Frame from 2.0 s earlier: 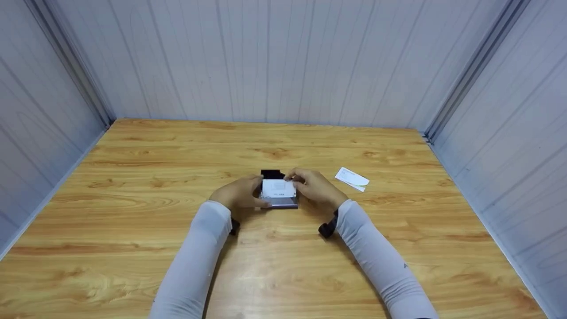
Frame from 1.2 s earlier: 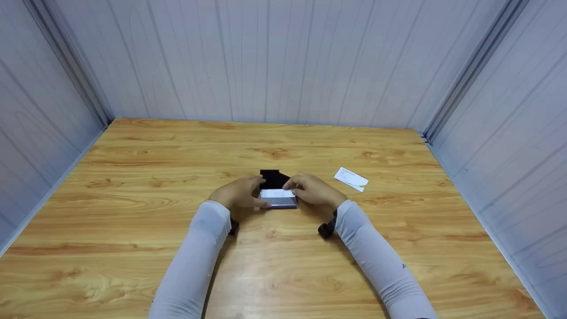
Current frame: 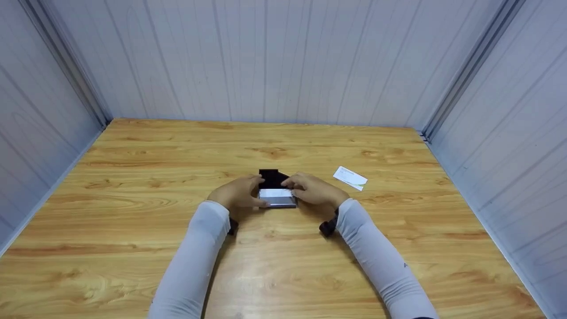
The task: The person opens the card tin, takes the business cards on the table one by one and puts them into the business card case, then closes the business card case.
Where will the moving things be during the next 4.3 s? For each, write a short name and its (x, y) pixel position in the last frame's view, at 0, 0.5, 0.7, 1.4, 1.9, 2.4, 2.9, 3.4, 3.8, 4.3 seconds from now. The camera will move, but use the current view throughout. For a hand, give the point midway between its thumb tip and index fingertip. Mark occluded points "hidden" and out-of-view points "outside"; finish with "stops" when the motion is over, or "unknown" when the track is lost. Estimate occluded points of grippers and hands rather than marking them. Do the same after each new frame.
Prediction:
white business card with green curve: (350, 178) (350, 178) (349, 178) (348, 177) (348, 178) (348, 179) (348, 180) (345, 177) (339, 168) (327, 166)
right hand: (284, 186) (305, 170) (317, 167) (346, 168) (350, 180) (347, 177) (346, 177) (345, 170) (344, 162) (335, 159)

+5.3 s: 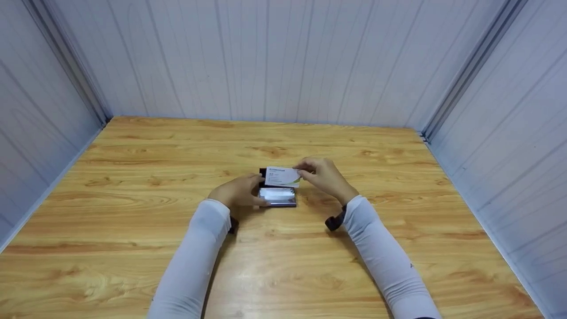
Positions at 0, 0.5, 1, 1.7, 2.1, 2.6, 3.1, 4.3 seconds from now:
white business card with green curve: (283, 177) (277, 187) stops
right hand: (293, 170) (286, 177) (286, 183) (285, 189) (283, 189) (283, 192) (290, 194) (291, 195)

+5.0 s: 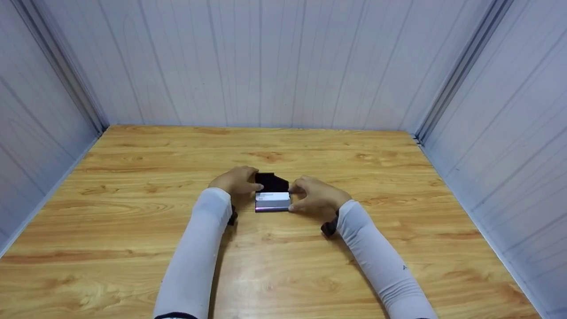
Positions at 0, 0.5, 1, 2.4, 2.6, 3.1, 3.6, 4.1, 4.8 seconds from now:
blue and silver business card case: (273, 202) (272, 202) (272, 202) (273, 201) (273, 201) (273, 201) (273, 202) (274, 201) (285, 206)
left hand: (258, 176) (259, 174) (261, 174) (263, 201) (263, 202) (263, 202) (254, 198) (256, 200) (266, 207)

